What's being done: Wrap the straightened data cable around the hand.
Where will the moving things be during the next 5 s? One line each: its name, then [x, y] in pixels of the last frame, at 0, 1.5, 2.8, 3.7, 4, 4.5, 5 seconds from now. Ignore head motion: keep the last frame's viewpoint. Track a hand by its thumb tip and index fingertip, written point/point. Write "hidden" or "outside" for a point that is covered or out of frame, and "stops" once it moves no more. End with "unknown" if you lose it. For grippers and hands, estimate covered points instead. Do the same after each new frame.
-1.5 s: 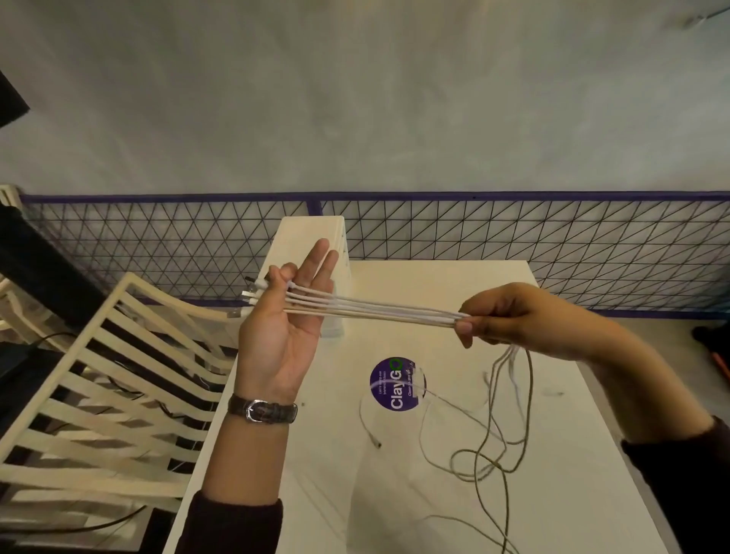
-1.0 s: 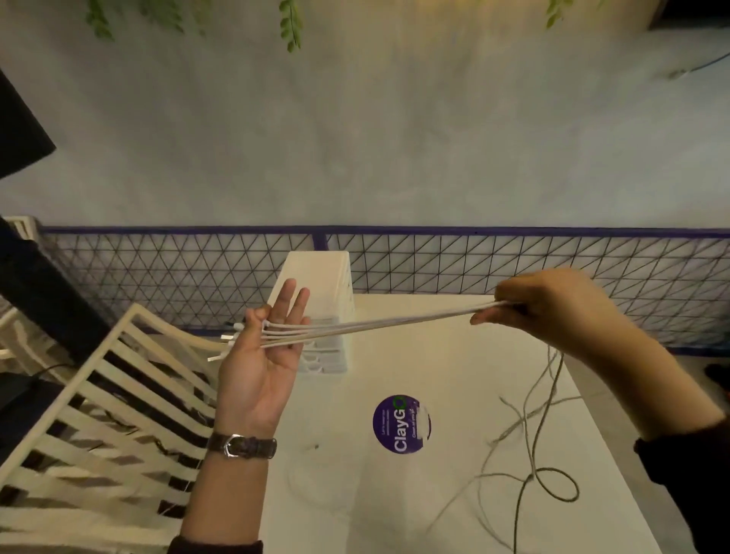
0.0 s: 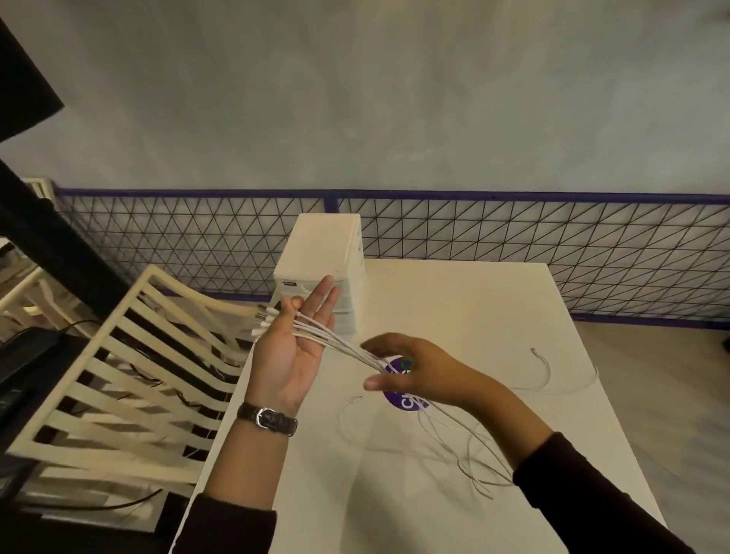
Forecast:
bundle of white data cables: [359, 356] [402, 350] [386, 331] [400, 316] [396, 347] [399, 344] [404, 345]
left hand: [291, 296]/[305, 304] [324, 310]/[362, 335] [303, 281]/[336, 313] [287, 303]/[301, 329] [280, 342]/[289, 363] [292, 340]/[335, 334] [395, 332]/[413, 334]
right hand: [361, 383]/[359, 347] [418, 355]/[436, 372] [404, 333]/[398, 346] [463, 314]/[461, 306] [442, 342]/[441, 346] [420, 347]/[416, 354] [410, 344]/[404, 353]

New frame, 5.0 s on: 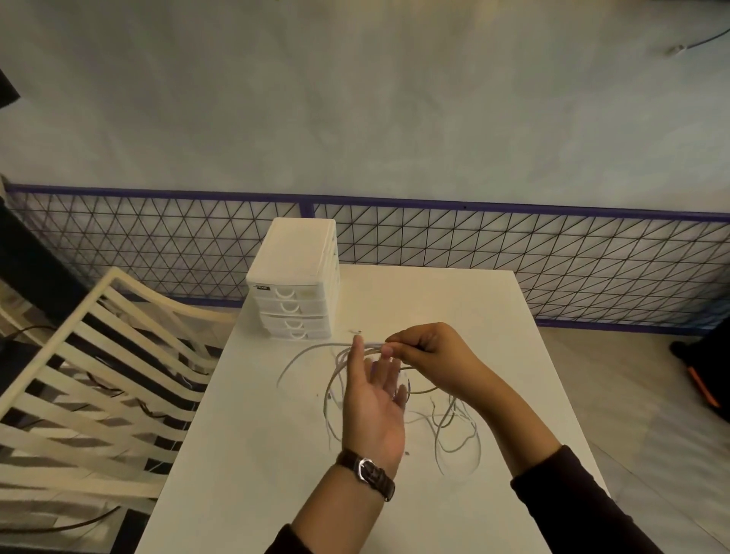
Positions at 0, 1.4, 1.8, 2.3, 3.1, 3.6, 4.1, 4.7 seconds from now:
bundle of white data cables: [376, 347] [376, 332] [372, 339] [359, 339] [333, 324] [317, 331] [324, 348] [322, 343]
left hand: [367, 335]/[385, 337] [291, 286]/[329, 308] [262, 284]/[289, 309] [264, 286]/[281, 313] [213, 274]/[225, 291] [196, 284]/[209, 299] [181, 301]/[194, 313] [189, 297]/[201, 308]
right hand: [382, 346]/[376, 355] [415, 354]/[406, 360] [426, 354]/[416, 359] [385, 360]/[378, 356] [430, 363]/[418, 368] [427, 381]/[414, 379] [438, 378]/[428, 370] [441, 375]/[444, 378]

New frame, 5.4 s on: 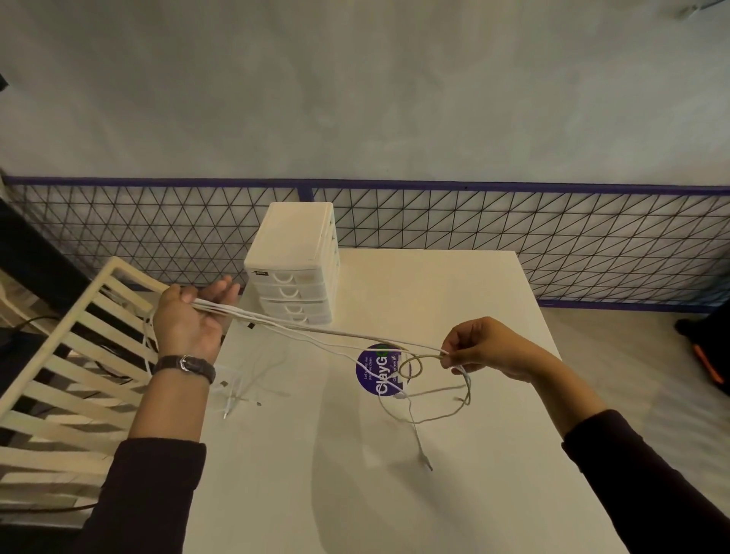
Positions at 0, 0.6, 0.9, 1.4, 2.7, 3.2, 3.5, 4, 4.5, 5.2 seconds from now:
bundle of white data cables: [319, 330] [309, 323] [286, 334] [312, 317] [341, 293] [327, 304] [325, 302] [314, 350] [372, 394] [419, 355]
left hand: [180, 285]/[193, 297] [170, 291]/[178, 300] [199, 292]/[210, 304] [270, 272]/[284, 298] [194, 240]/[201, 257] [164, 259]/[170, 277] [157, 260]/[154, 277] [219, 285]/[226, 305] [360, 318]/[358, 352] [442, 397]/[424, 437]
right hand: [442, 364]/[442, 360] [493, 345]/[495, 341] [457, 395]/[453, 373] [291, 330]/[296, 313] [440, 297]/[448, 320] [469, 292]/[495, 313] [480, 285]/[498, 309] [482, 357]/[489, 377] [375, 309]/[359, 362] [394, 278]/[395, 284]

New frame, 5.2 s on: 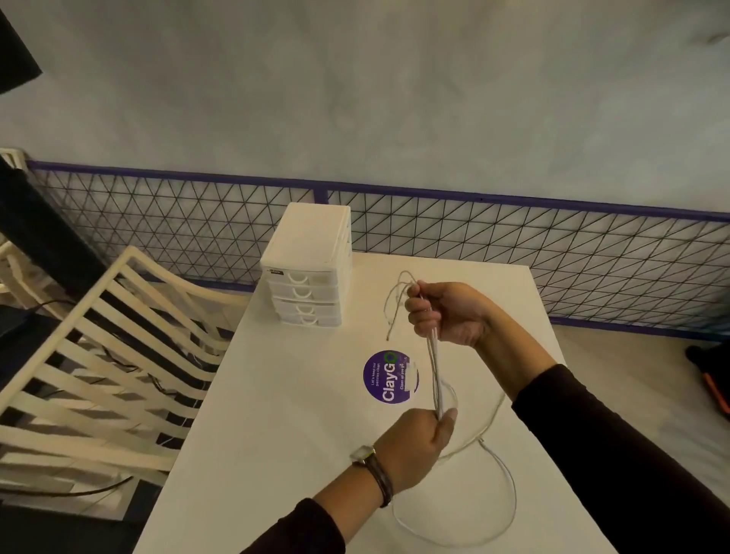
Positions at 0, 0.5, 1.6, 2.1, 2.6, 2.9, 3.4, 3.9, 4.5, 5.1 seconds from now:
bundle of white data cables: [435, 366] [432, 353] [475, 382] [426, 340] [414, 333] [392, 308] [396, 304] [393, 307] [397, 316] [379, 371]
left hand: [456, 409]/[436, 448] [411, 432]/[394, 451] [418, 369]/[429, 392] [464, 328]/[517, 292] [428, 295]/[467, 244] [410, 295]/[452, 238] [399, 278]/[441, 220] [417, 293]/[452, 237] [408, 322]/[443, 293] [425, 354]/[417, 425]
right hand: [413, 286]/[415, 292] [443, 242]/[443, 249] [440, 324]/[464, 341] unknown

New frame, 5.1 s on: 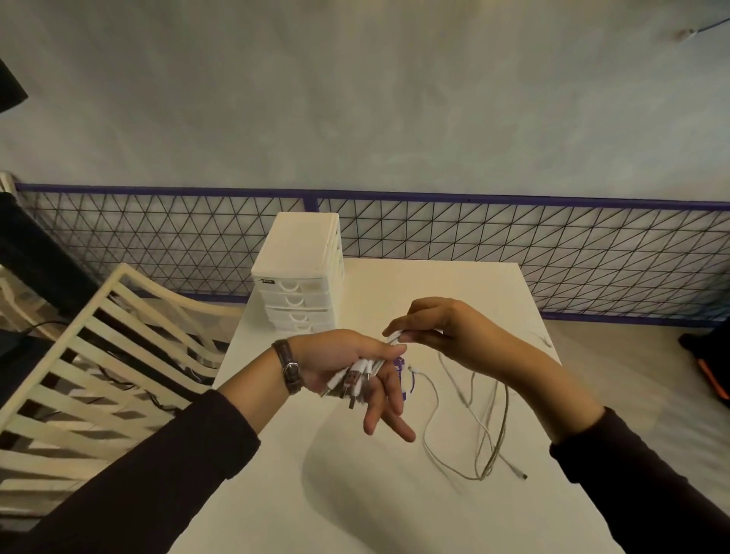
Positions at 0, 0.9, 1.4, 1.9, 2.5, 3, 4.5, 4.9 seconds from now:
bundle of white data cables: [367, 371] [365, 330] [372, 337] [368, 310] [360, 303] [369, 302] [377, 381] [391, 346]
left hand: [411, 353]/[405, 422] [400, 298]/[428, 320] [405, 295]/[451, 304] [403, 269]/[438, 244] [376, 257]/[413, 225] [407, 306]/[429, 254] [418, 375]/[393, 432] [413, 327]/[378, 381]
right hand: [397, 333]/[381, 326] [364, 308]/[360, 299] unknown

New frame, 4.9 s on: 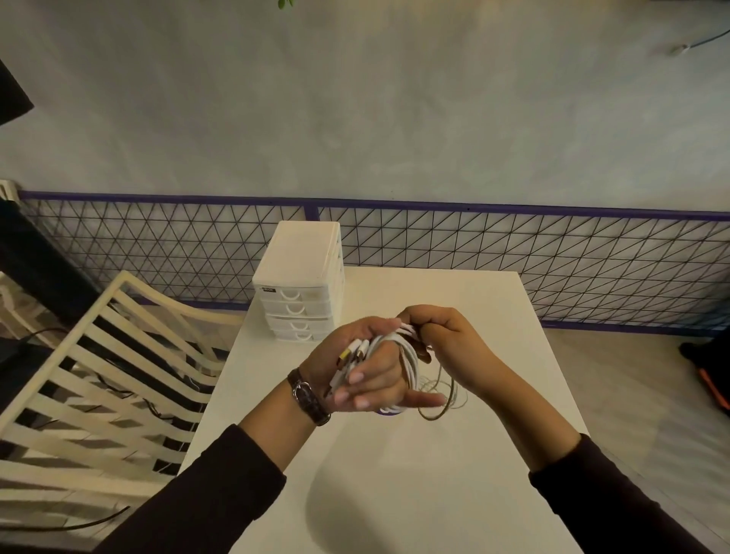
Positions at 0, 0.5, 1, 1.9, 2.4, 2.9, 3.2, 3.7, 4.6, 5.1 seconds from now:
bundle of white data cables: [394, 356] [388, 332] [398, 368] [386, 356] [381, 345] [375, 338] [364, 341] [378, 318] [384, 325] [383, 340]
right hand: [420, 338]/[392, 342] [409, 350]/[391, 362] [417, 340]/[404, 343] [393, 340]/[398, 325] [393, 329]/[389, 320] [384, 365]/[366, 375] [369, 363]/[371, 379] [361, 345]/[360, 345] [394, 351]/[395, 376] [401, 348]/[416, 376]

